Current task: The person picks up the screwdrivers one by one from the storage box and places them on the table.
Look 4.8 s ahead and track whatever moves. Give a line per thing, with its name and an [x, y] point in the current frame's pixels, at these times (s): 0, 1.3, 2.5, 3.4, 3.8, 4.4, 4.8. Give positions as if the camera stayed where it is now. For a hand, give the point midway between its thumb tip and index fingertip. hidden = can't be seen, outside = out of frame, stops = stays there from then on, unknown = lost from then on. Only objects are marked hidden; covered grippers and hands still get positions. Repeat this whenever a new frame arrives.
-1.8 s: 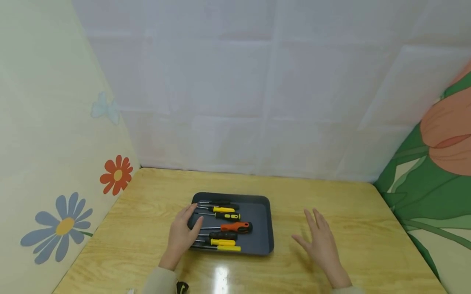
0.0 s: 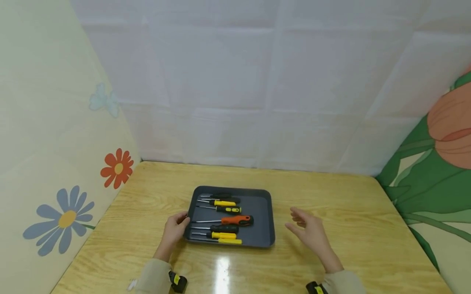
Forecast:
right hand: [291, 219] [265, 214] [250, 215] [247, 221] [247, 222] [246, 220] [245, 216]

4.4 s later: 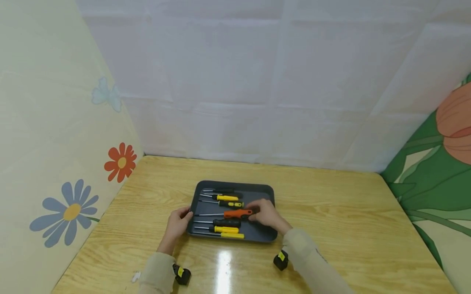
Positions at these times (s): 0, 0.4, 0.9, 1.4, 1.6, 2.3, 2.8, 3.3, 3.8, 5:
orange and black screwdriver: [234, 213] [233, 211] [232, 210] [232, 210] [232, 210] [233, 211] [236, 210] [240, 210] [247, 209] [261, 208]
right hand: [249, 215] [247, 211] [246, 209] [243, 210] [240, 212] [239, 213] [243, 212] [248, 211] [256, 210] [271, 209]

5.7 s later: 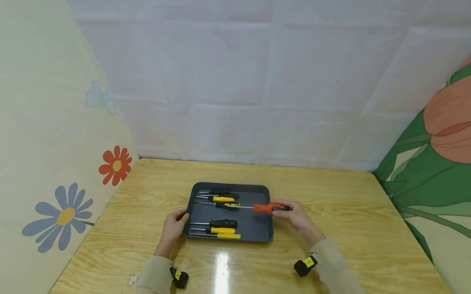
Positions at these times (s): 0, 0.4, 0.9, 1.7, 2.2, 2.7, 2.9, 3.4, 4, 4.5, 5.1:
orange and black screwdriver: [264, 208] [270, 208] [275, 207] [285, 204] [291, 202] [296, 199] [297, 198] [301, 195] [306, 191] stops
right hand: [275, 209] [280, 209] [285, 209] [294, 205] [301, 202] [306, 199] [308, 198] [313, 195] [320, 192] stops

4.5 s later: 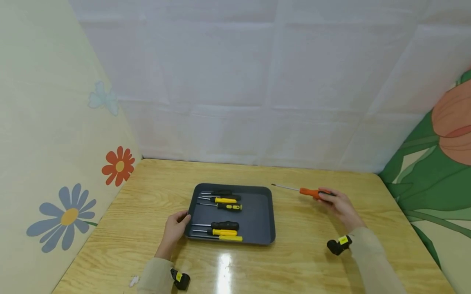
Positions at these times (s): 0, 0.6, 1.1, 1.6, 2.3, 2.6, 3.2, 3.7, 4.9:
right hand: [325, 192] [321, 193] [324, 193] [324, 194] [331, 194] [332, 195] [334, 196] [338, 194] [321, 190]

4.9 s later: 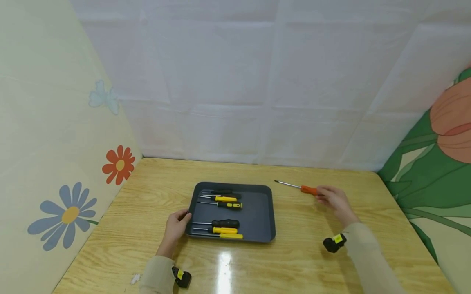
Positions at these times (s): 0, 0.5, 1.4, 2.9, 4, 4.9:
right hand: [320, 188] [313, 189] [295, 190] [273, 194] [261, 198] [253, 203]

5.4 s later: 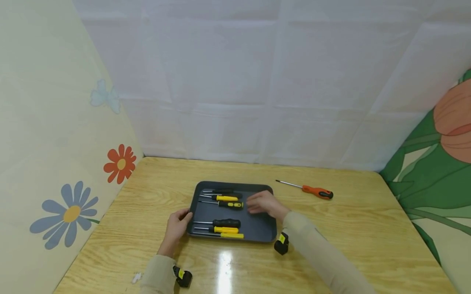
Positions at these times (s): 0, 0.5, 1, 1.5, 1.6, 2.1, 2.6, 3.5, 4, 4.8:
right hand: [249, 203] [247, 204] [243, 204] [240, 205] [239, 205] [238, 205] [234, 204] [231, 202] [232, 202] [238, 200]

